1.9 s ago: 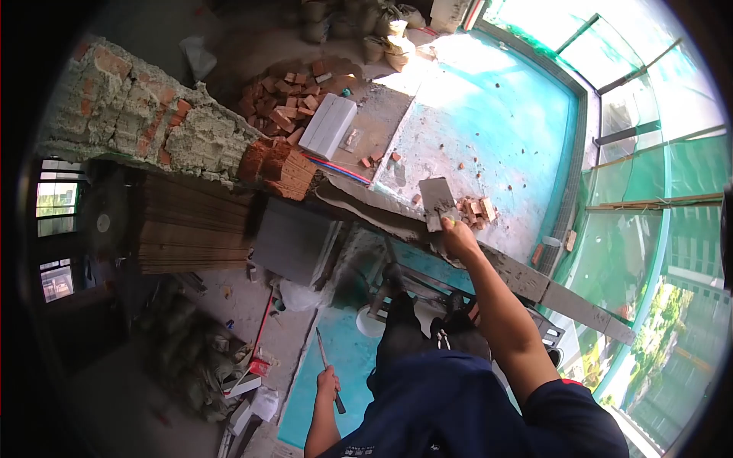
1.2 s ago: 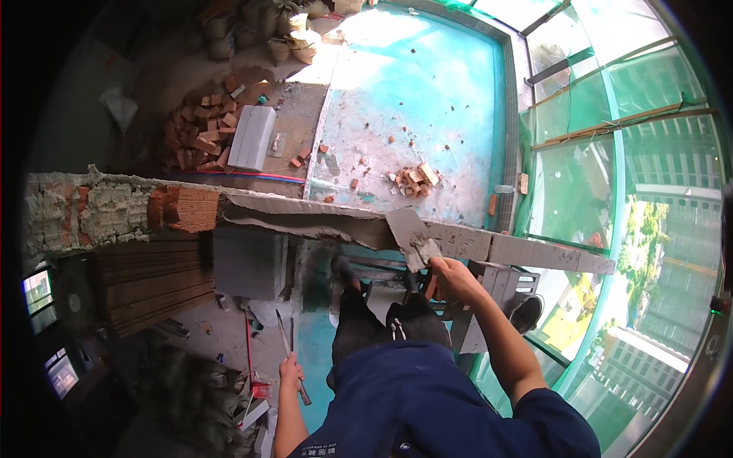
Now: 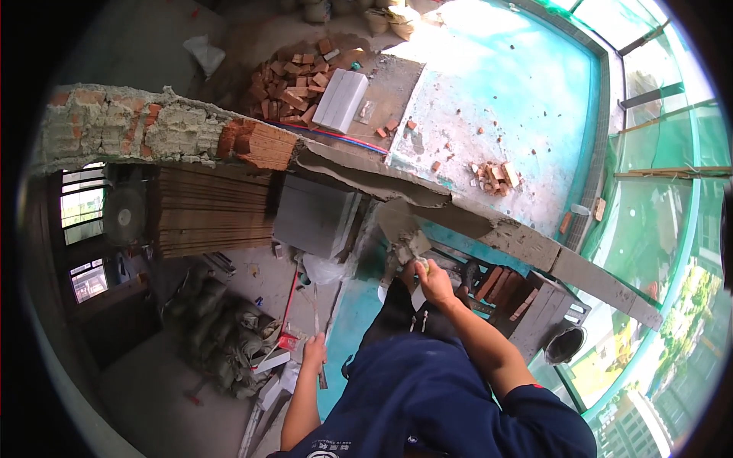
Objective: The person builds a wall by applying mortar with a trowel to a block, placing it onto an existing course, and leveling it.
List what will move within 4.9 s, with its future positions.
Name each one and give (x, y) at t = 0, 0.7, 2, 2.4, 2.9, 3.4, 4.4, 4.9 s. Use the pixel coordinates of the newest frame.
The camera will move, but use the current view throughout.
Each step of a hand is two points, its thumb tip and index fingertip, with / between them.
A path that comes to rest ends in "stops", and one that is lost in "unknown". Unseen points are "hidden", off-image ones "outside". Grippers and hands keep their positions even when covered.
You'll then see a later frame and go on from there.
square trowel with green handle: (404, 234) (335, 196) (324, 148) (355, 141) (329, 149) (325, 149) (355, 143) (342, 127)
narrow steel brick cleaver: (318, 335) (317, 357) (334, 358) (332, 355) (332, 349) (332, 359) (327, 351) (330, 359)
left hand: (320, 333)/(321, 342) (321, 357)/(324, 364) (338, 357)/(342, 365) (335, 354)/(340, 361) (335, 349)/(338, 356) (335, 361)/(338, 368) (331, 354)/(334, 362) (335, 363)/(337, 371)
right hand: (418, 264)/(426, 269) (346, 226)/(361, 230) (341, 149)/(355, 163) (367, 145)/(381, 161) (354, 137)/(350, 154) (329, 127)/(331, 139) (378, 143)/(397, 142) (356, 127)/(377, 130)

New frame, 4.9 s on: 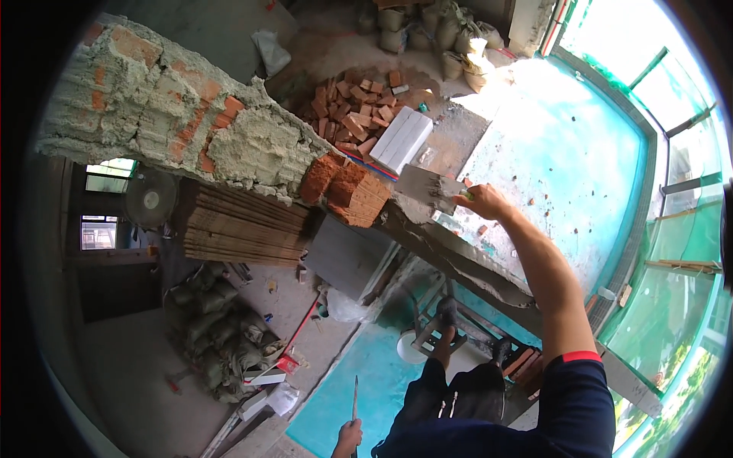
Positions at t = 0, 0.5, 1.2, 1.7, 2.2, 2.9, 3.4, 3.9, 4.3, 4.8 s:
square trowel with green handle: (438, 191) (416, 249) (399, 254) (397, 278) (416, 254) (471, 297) (527, 335) (557, 357) (552, 359) (562, 374)
narrow steel brick cleaver: (355, 414) (365, 402) (365, 408) (367, 407) (353, 394) (350, 392) (352, 382) (358, 381) (370, 384) (371, 382)
left hand: (359, 419)/(359, 427) (370, 404)/(370, 413) (370, 409)/(371, 417) (372, 409)/(372, 415) (357, 395)/(358, 403) (353, 392)/(352, 401) (355, 383)/(353, 390) (362, 380)/(358, 385) (373, 386)/(367, 392) (375, 383)/(369, 390)
right hand: (455, 198)/(473, 204) (450, 256)/(455, 281) (404, 290)/(420, 287) (412, 315)/(429, 316) (382, 268)/(383, 278) (441, 317)/(437, 326) (500, 352)/(493, 361) (538, 374)/(529, 381) (545, 387)/(532, 394) (538, 407)/(536, 411)

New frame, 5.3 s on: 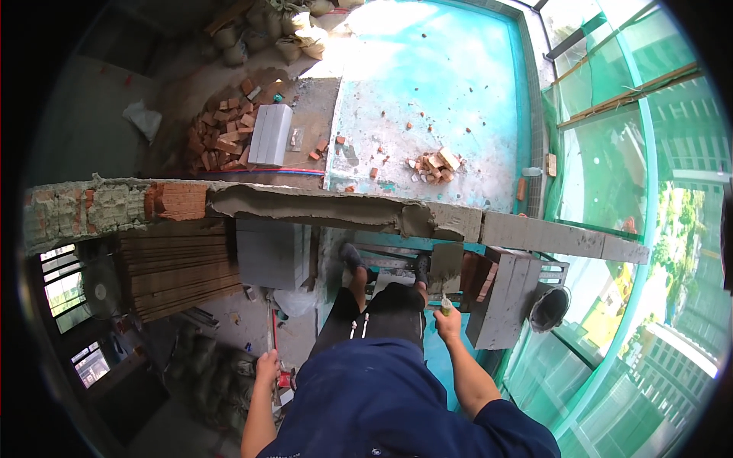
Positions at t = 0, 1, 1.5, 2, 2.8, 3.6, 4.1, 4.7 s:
square trowel with green handle: (446, 276) (364, 199) (498, 188) (468, 195) (336, 242) (237, 193) (341, 184) (376, 204)
narrow steel brick cleaver: (274, 348) (290, 344) (287, 342) (287, 338) (264, 332) (280, 350) (291, 363) (279, 329)
left hand: (275, 349)/(274, 359) (292, 343)/(294, 351) (292, 343)/(292, 350) (289, 339)/(290, 346) (267, 332)/(268, 340) (283, 352)/(287, 359) (293, 360)/(297, 369) (283, 325)/(285, 333)
right hand: (436, 310)/(440, 313) (370, 230)/(387, 234) (491, 211)/(500, 217) (478, 200)/(476, 216) (336, 271)/(342, 277) (244, 197)/(247, 213) (356, 180)/(360, 192) (393, 262)/(395, 251)

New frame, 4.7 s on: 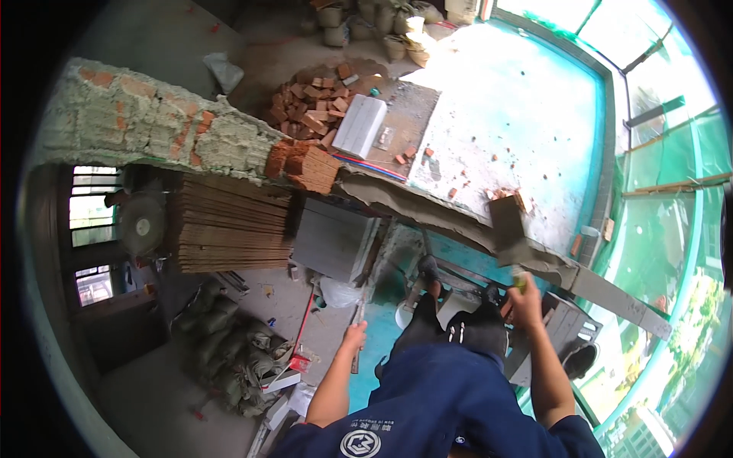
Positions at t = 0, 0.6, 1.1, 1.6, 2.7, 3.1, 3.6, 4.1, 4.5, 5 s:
square trowel with green handle: (511, 237) (389, 233) (501, 270) (499, 282) (529, 360) (483, 408) (508, 406) (556, 391) (570, 376) (565, 370)
narrow steel brick cleaver: (360, 323) (348, 379) (347, 319) (353, 321) (408, 310) (450, 296) (607, 299) (615, 291) (621, 296) (621, 296)
left hand: (365, 320)/(364, 328) (354, 380)/(354, 388) (348, 321)/(345, 329) (350, 323)/(346, 331) (399, 313)/(391, 317) (433, 300)/(424, 293) (596, 300)/(600, 294) (601, 286)/(607, 281) (606, 292)/(614, 282) (597, 332)/(602, 327)
right hand: (513, 290)/(515, 281) (403, 258)/(409, 250) (510, 307)/(518, 303) (504, 317)/(511, 313) (512, 379)/(514, 381) (470, 404)/(468, 406) (495, 407)/(493, 409) (558, 397)/(548, 400) (566, 384)/(562, 389) (568, 392)/(563, 389)

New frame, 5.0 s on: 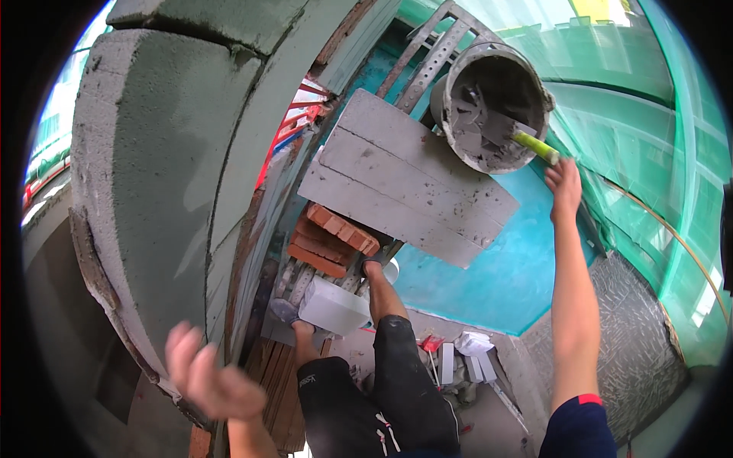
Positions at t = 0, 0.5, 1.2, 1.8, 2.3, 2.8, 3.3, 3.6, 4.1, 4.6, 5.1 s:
square trowel with green handle: (513, 134) (513, 134) (513, 134) (513, 134) (513, 134) (513, 134) (517, 138) (507, 127) (489, 127) (589, 233) (556, 432)
large gray concrete block: (389, 219) (393, 219) (377, 229) (345, 326) (329, 314) (414, 311) (427, 297) (454, 295) (477, 297) (518, 407) (507, 457)
left hand: (220, 368)/(202, 344) (335, 159)/(316, 155) (318, 175)/(298, 168) (290, 452)/(226, 415) outside outside outside outside/(501, 449) outside/(533, 449) (479, 444)/(514, 433) (498, 412)/(490, 381)
right hand: (570, 161)/(560, 157) (505, 244)/(488, 247) (485, 271)/(483, 276) (495, 256)/(487, 244) (454, 202)/(434, 193) (473, 204)/(455, 206) (534, 152)/(538, 143) (515, 151)/(513, 151) (505, 156)/(507, 150) (580, 294)/(573, 285) (498, 452)/(514, 448)

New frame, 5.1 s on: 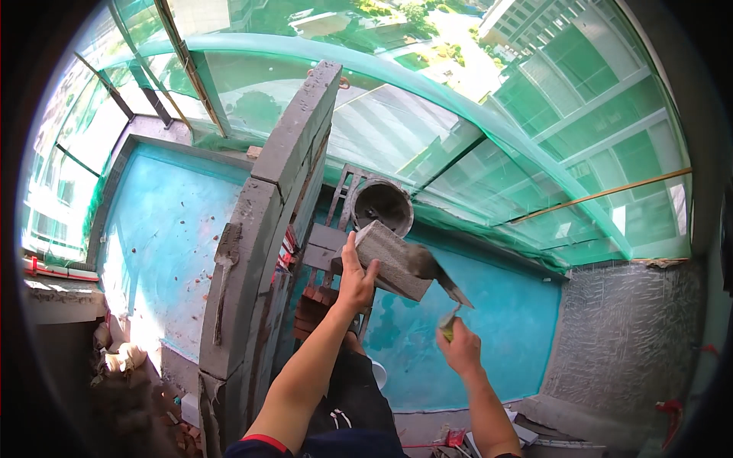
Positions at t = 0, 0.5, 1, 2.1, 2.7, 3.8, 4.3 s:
square trowel with green handle: (449, 289) (453, 266) (418, 248) (449, 231) (405, 303) (402, 283) (439, 252)
left hand: (379, 264)/(351, 234) (374, 254)/(358, 238) (377, 257)/(361, 240) (371, 259)/(357, 241) (370, 247)/(364, 230) (381, 270)/(357, 239) (386, 278)/(357, 245)
right hand: (438, 330)/(450, 326) (468, 314)/(481, 307) (451, 268)/(460, 272) (466, 253)/(468, 269) (428, 332)/(438, 332) (423, 311)/(435, 314) (480, 264)/(476, 287)

